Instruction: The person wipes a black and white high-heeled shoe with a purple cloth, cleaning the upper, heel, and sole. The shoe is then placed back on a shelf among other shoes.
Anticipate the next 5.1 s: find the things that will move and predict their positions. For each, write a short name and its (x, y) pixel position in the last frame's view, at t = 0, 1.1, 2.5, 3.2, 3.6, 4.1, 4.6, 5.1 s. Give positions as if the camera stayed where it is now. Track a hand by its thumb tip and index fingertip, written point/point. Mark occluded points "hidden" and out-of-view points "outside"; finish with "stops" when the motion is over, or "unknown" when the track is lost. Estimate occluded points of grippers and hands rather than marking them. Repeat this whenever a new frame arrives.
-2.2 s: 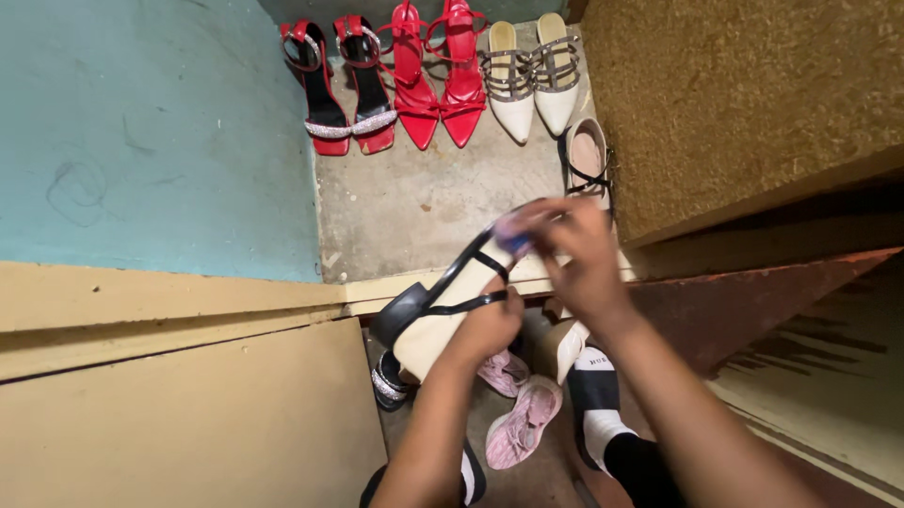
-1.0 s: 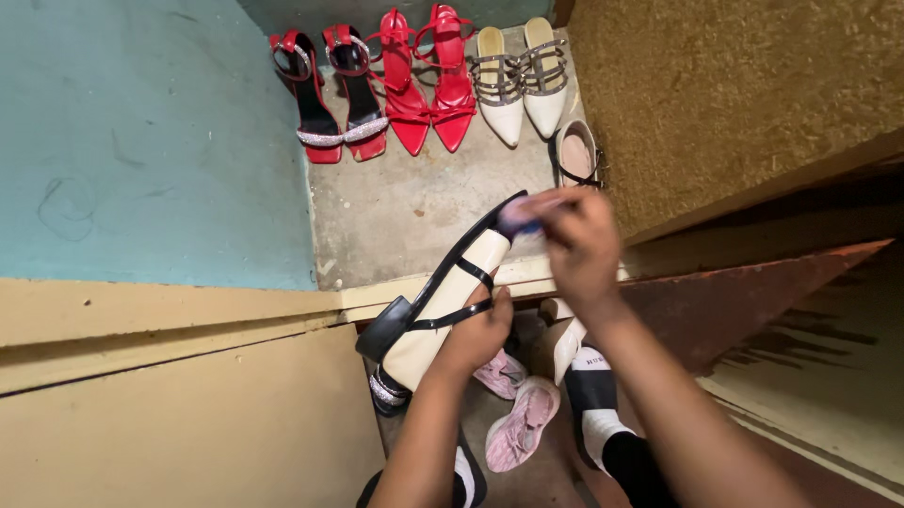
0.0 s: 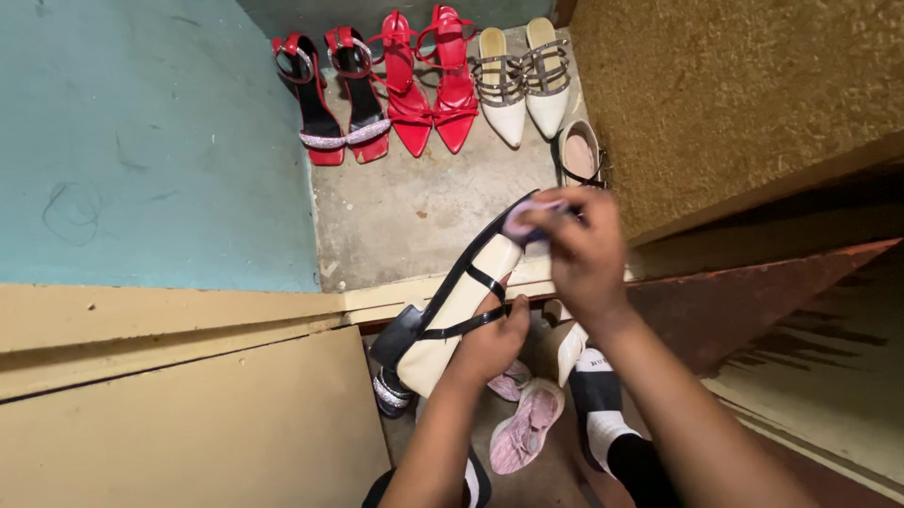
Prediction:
black and white strapped shoe: (460, 292) (484, 275) (486, 269) (475, 254) (454, 263) (428, 263) (383, 263) (409, 254)
purple cloth: (528, 220) (564, 198) (493, 249) (480, 251) (499, 235) (483, 250) (442, 330) (462, 316)
left hand: (526, 300)/(514, 266) (535, 301)/(528, 262) (443, 257)/(512, 230) (425, 259)/(485, 238) (352, 258)/(433, 247) (325, 268)/(401, 246) (274, 281)/(350, 227) (315, 267)/(385, 215)
right hand: (556, 228)/(530, 214) (564, 210)/(572, 186) (509, 265)/(497, 237) (501, 268)/(486, 238) (510, 252)/(511, 225) (488, 267)/(487, 252) (452, 337)/(444, 321) (461, 323)/(466, 317)

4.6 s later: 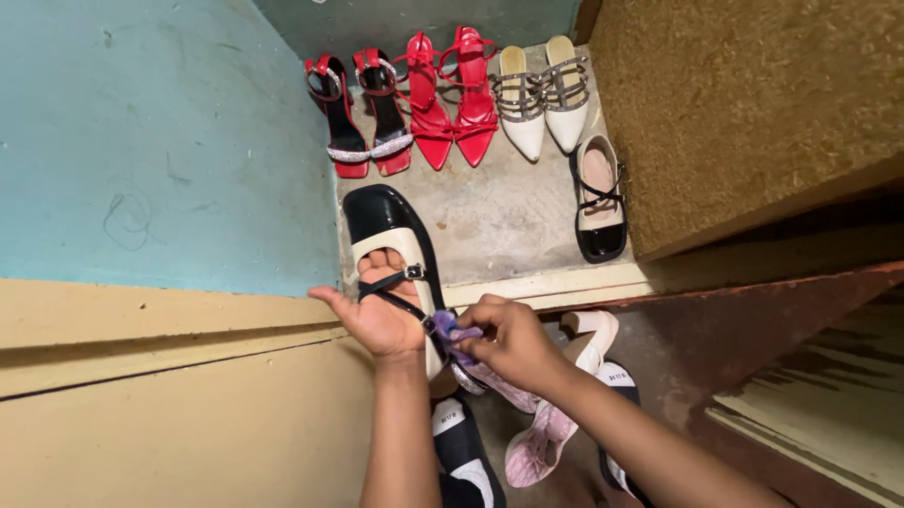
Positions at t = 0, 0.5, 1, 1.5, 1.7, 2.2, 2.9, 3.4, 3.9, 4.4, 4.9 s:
black and white strapped shoe: (401, 271) (425, 262) (426, 255) (501, 257) (508, 259) (457, 259) (394, 256) (419, 253) (421, 242) (462, 248) (492, 255)
purple cloth: (456, 336) (475, 323) (489, 327) (564, 217) (617, 184) (509, 256) (451, 380) (486, 292) (519, 272) (535, 259) (575, 225)
left hand: (300, 285)/(370, 237) (337, 273)/(404, 225) (331, 272)/(408, 225) (412, 258)/(499, 243) (419, 270)/(509, 238) (384, 267)/(452, 238) (306, 272)/(370, 218) (340, 264)/(391, 210) (346, 261)/(394, 221) (401, 268)/(447, 222) (526, 273)/(527, 265)
right hand: (465, 343)/(459, 327) (475, 329)/(480, 324) (496, 322)/(492, 311) (570, 230)/(569, 196) (614, 203)/(627, 179) (503, 270)/(509, 261) (446, 388)/(453, 375) (487, 303)/(496, 276) (517, 294)/(515, 261) (531, 262)/(543, 251) (571, 228)/(581, 220)

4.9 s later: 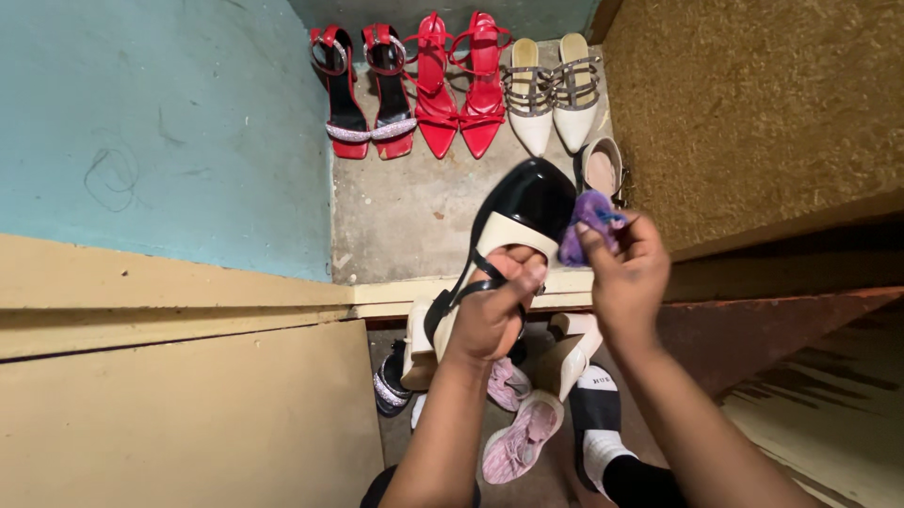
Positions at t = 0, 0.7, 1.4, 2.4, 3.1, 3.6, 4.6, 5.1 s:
black and white strapped shoe: (501, 250) (464, 302) (459, 304) (472, 309) (449, 325) (449, 303) (452, 298) (449, 295)
purple cloth: (589, 226) (516, 256) (499, 261) (443, 324) (469, 303) (476, 294) (493, 288) (480, 307)
left hand: (536, 270)/(536, 263) (536, 300)/(539, 272) (528, 311)/(537, 298) (524, 312)/(525, 286) (525, 317)/(526, 292) (523, 302)/(522, 284) (523, 304)/(518, 282) (518, 307)/(516, 293)
right hand: (585, 229)/(596, 221) (539, 271)/(523, 250) (525, 273)/(506, 255) (461, 343)/(442, 322) (485, 315)/(467, 298) (497, 305)/(479, 284) (507, 307)/(482, 285) (503, 310)/(480, 291)

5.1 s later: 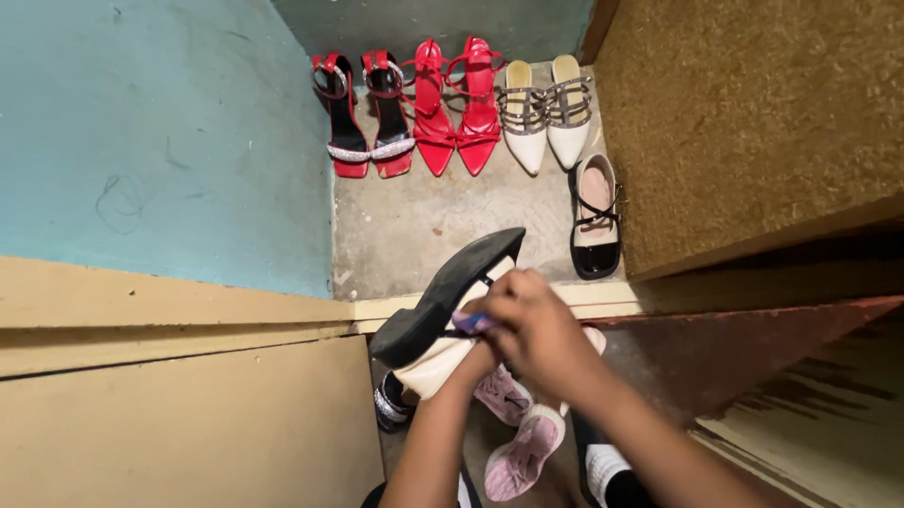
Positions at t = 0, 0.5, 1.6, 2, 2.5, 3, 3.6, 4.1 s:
black and white strapped shoe: (445, 309) (452, 305) (480, 293) (474, 301) (485, 299) (494, 279) (459, 268) (475, 295)
purple cloth: (472, 320) (496, 284) (549, 234) (534, 255) (569, 231) (573, 238) (508, 296) (493, 261)
left hand: (512, 319)/(511, 306) (513, 316)/(519, 306) (549, 318)/(535, 273) (538, 320)/(535, 289) (551, 317)/(536, 287) (478, 275)/(510, 290) (401, 265)/(466, 227) (501, 278)/(520, 274)
right hand: (494, 323)/(472, 304) (514, 300)/(491, 280) (575, 257)/(554, 229) (547, 265)/(523, 249) (584, 244)/(579, 216) (573, 239)/(577, 217) (511, 299)/(509, 285) (513, 275)/(501, 245)

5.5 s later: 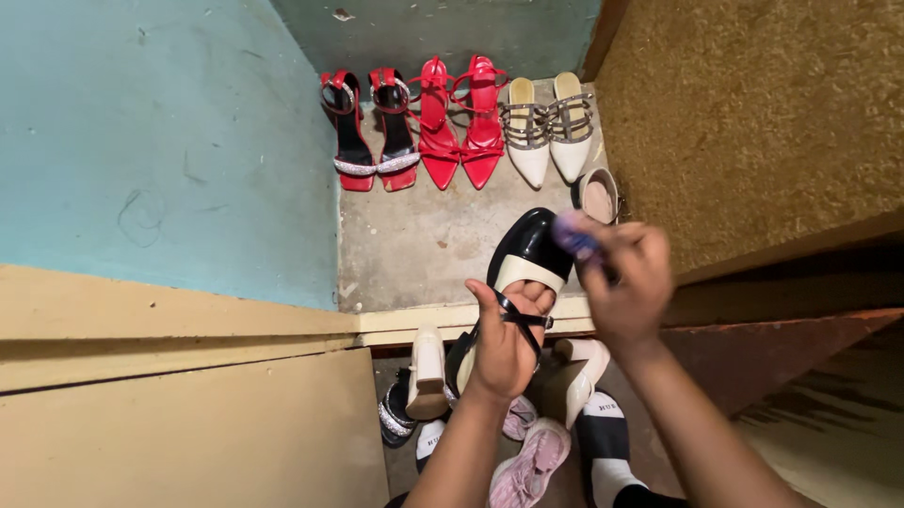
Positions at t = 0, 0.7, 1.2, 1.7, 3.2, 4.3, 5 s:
black and white strapped shoe: (520, 288) (511, 288) (469, 277) (463, 269) (458, 264) (503, 273) (502, 269)
purple cloth: (575, 234) (574, 243) (516, 294) (551, 266) (505, 304) (546, 323) (563, 267)
left hand: (468, 287)/(551, 266) (448, 285)/(528, 266) (408, 283)/(476, 249) (373, 269)/(463, 219) (370, 278)/(455, 231) (406, 267)/(489, 233) (519, 279)/(504, 258)
right hand: (583, 257)/(578, 225) (568, 256)/(575, 231) (514, 302)/(514, 293) (548, 281)/(543, 253) (518, 323)/(505, 301) (533, 325)/(507, 294) (561, 262)/(553, 251)

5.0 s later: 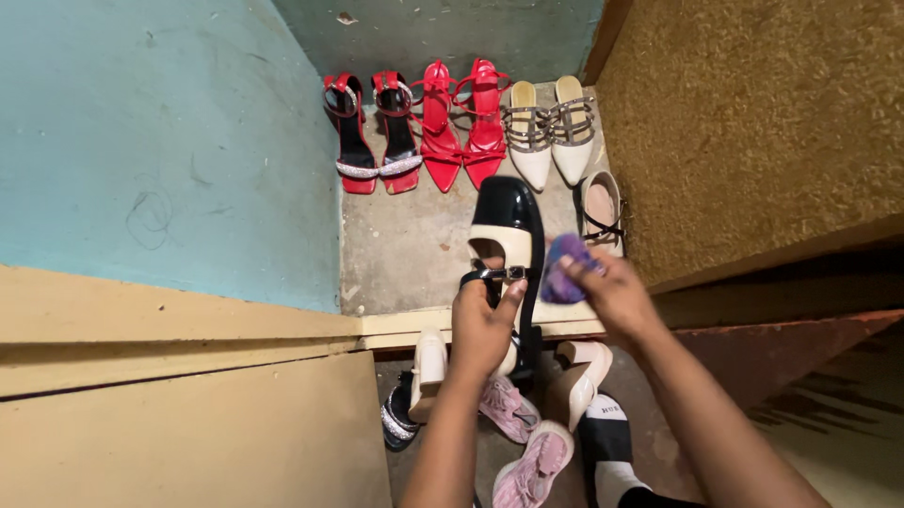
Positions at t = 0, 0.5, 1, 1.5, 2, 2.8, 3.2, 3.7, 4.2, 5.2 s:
black and white strapped shoe: (506, 271) (526, 295) (471, 284) (483, 299) (512, 293) (509, 329) (501, 324) (484, 298) (458, 288) (481, 284)
purple cloth: (566, 268) (545, 262) (500, 313) (554, 288) (577, 270) (540, 297) (517, 329) (500, 316) (520, 303) (511, 302)
left hand: (524, 281)/(507, 260) (524, 280)/(531, 286) (462, 271)/(470, 267) (447, 270)/(463, 263) (502, 266)/(518, 270) (497, 276)/(507, 305) (489, 272)/(503, 299) (440, 275)/(474, 292) (397, 289)/(435, 262) (430, 288)/(469, 265)
right hand: (564, 263)/(556, 253) (560, 281)/(548, 252) (524, 331)/(501, 305) (559, 284)/(550, 279) (576, 268)/(570, 263) (560, 305)/(535, 283) (540, 330)/(508, 315) (514, 336)/(489, 317) (535, 312)/(512, 286) (532, 313)/(521, 294)

